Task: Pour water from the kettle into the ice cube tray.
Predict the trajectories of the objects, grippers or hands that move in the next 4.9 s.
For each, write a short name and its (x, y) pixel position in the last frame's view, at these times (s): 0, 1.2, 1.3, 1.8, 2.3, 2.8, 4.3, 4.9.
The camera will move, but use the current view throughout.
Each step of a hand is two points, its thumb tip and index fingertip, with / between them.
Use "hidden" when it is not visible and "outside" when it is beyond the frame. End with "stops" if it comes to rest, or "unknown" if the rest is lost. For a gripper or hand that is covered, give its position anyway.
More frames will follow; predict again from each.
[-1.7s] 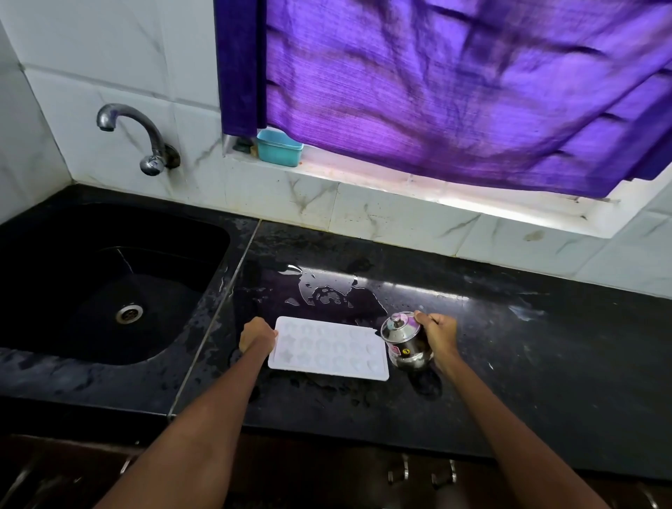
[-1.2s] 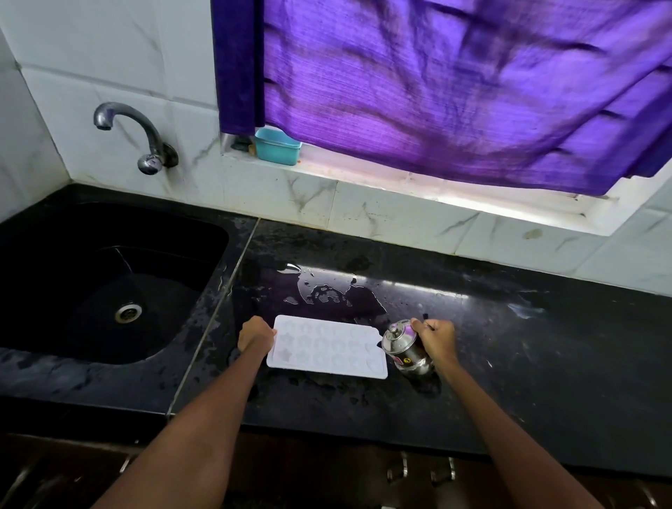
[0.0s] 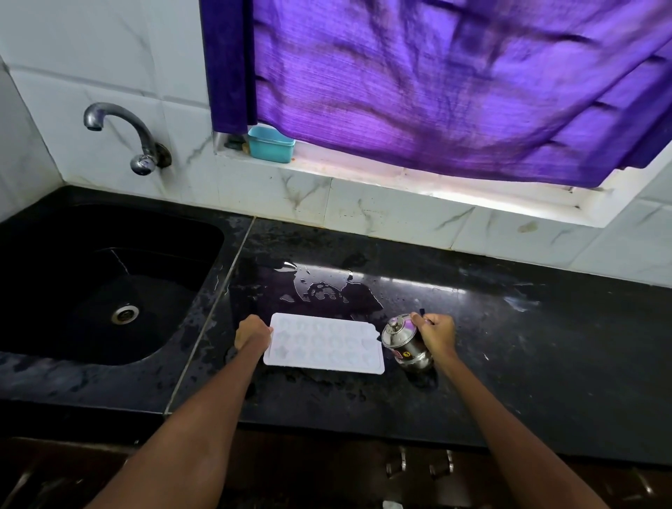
small steel kettle: (406, 342) (409, 353) (410, 354) (409, 355) (411, 356) (405, 348) (391, 350) (379, 345)
right hand: (413, 317)/(419, 333) (414, 329)/(428, 344) (415, 328)/(429, 344) (413, 330)/(428, 345) (415, 333)/(430, 348) (414, 323)/(423, 340) (395, 326)/(412, 341) (385, 320)/(401, 335)

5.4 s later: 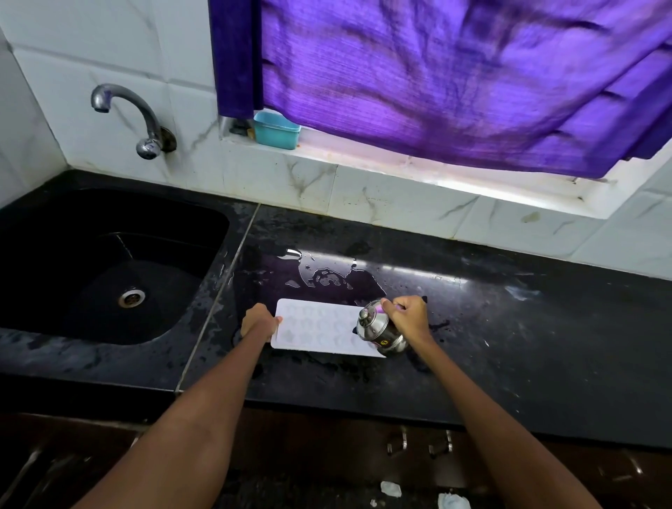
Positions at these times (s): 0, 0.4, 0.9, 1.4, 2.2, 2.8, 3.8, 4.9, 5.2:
small steel kettle: (381, 326) (383, 327) (378, 324) (364, 325) (362, 325) (353, 320) (337, 321) (318, 317) (307, 319)
white ice cube tray: (329, 327) (329, 328) (329, 328) (328, 328) (329, 328) (326, 328) (321, 330) (317, 337) (316, 338)
right hand: (383, 304)/(401, 316) (384, 303)/(404, 315) (383, 299)/(400, 312) (365, 302)/(387, 312) (365, 300)/(387, 311) (359, 294)/(376, 307) (344, 295)/(363, 308) (331, 291)/(351, 301) (322, 292)/(342, 302)

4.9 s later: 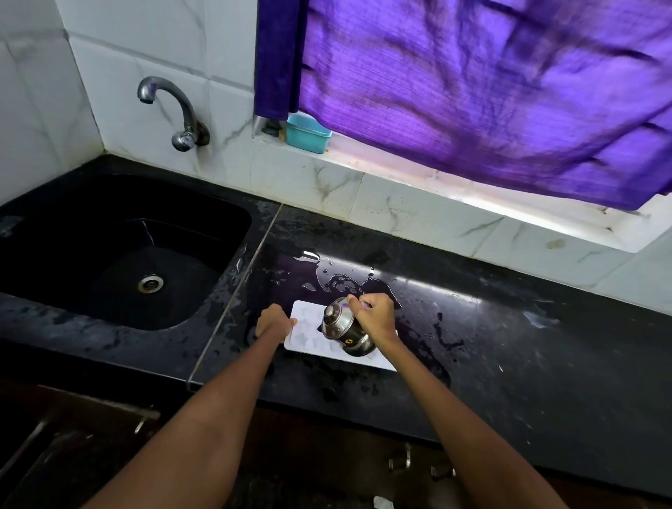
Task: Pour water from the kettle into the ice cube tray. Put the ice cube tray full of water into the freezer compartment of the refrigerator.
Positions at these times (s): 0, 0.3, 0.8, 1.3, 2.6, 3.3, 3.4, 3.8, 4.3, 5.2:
small steel kettle: (348, 326) (341, 326) (338, 327) (338, 328) (461, 353) stops
white ice cube tray: (330, 342) (329, 344) (328, 344) (328, 344) (344, 334) (343, 335) (344, 335) (344, 335) (343, 335) (380, 367)
left hand: (295, 320)/(281, 319) (294, 321)/(281, 319) (294, 320)/(281, 321) (295, 320)/(281, 320) (294, 321)/(282, 320) (294, 320)/(280, 318) (295, 321)/(280, 319) (294, 322)/(281, 322) (293, 322)/(281, 331) (326, 337)/(320, 349)
right hand: (350, 298)/(370, 311) (341, 299)/(362, 311) (339, 299)/(359, 311) (339, 299)/(359, 312) (485, 353)/(473, 363) (462, 335)/(467, 322) (447, 327)/(445, 310) (408, 346)/(404, 332) (399, 346)/(394, 347) (439, 394)/(434, 392)

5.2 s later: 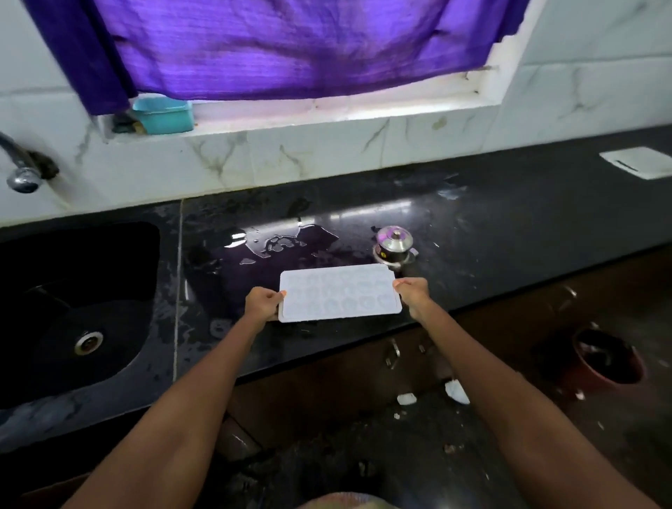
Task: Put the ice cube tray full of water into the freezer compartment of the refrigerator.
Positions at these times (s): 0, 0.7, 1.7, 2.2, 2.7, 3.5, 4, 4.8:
white ice cube tray: (339, 293) (427, 344) outside outside outside hidden hidden hidden
left hand: (282, 294)/(282, 306) (370, 311)/(367, 323) (578, 452)/(577, 463) outside outside unknown
right hand: (395, 287)/(391, 289) (495, 371)/(489, 368) outside outside outside unknown

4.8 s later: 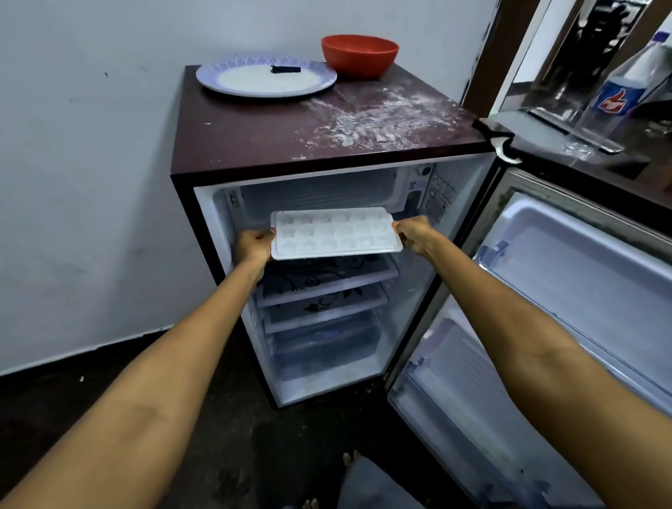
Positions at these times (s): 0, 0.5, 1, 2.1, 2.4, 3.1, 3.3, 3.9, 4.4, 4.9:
white ice cube tray: (335, 232) (329, 210) (323, 206) (318, 193) (317, 190) (324, 197) stops
maroon refrigerator door: (551, 341) (551, 341) (551, 341) (551, 341) (551, 341) (551, 341) (551, 341) (551, 341) (545, 351) (552, 375)
left hand: (272, 229)/(279, 240) (265, 214)/(274, 220) (263, 212)/(270, 225) unknown
right hand: (390, 229)/(392, 232) (383, 206)/(382, 203) (369, 191)/(375, 190) unknown

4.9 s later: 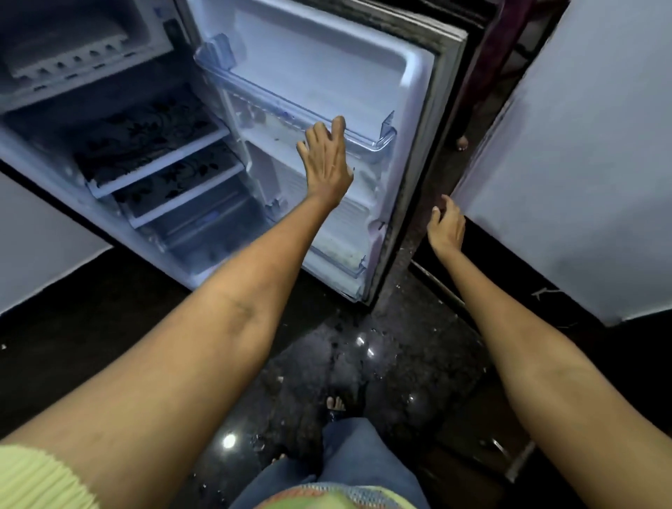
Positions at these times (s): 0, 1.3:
maroon refrigerator door: (320, 147) (133, 106)
left hand: (328, 162)/(336, 128) (52, 236)/outside
right hand: (439, 209)/(445, 197) (22, 199)/(51, 187)

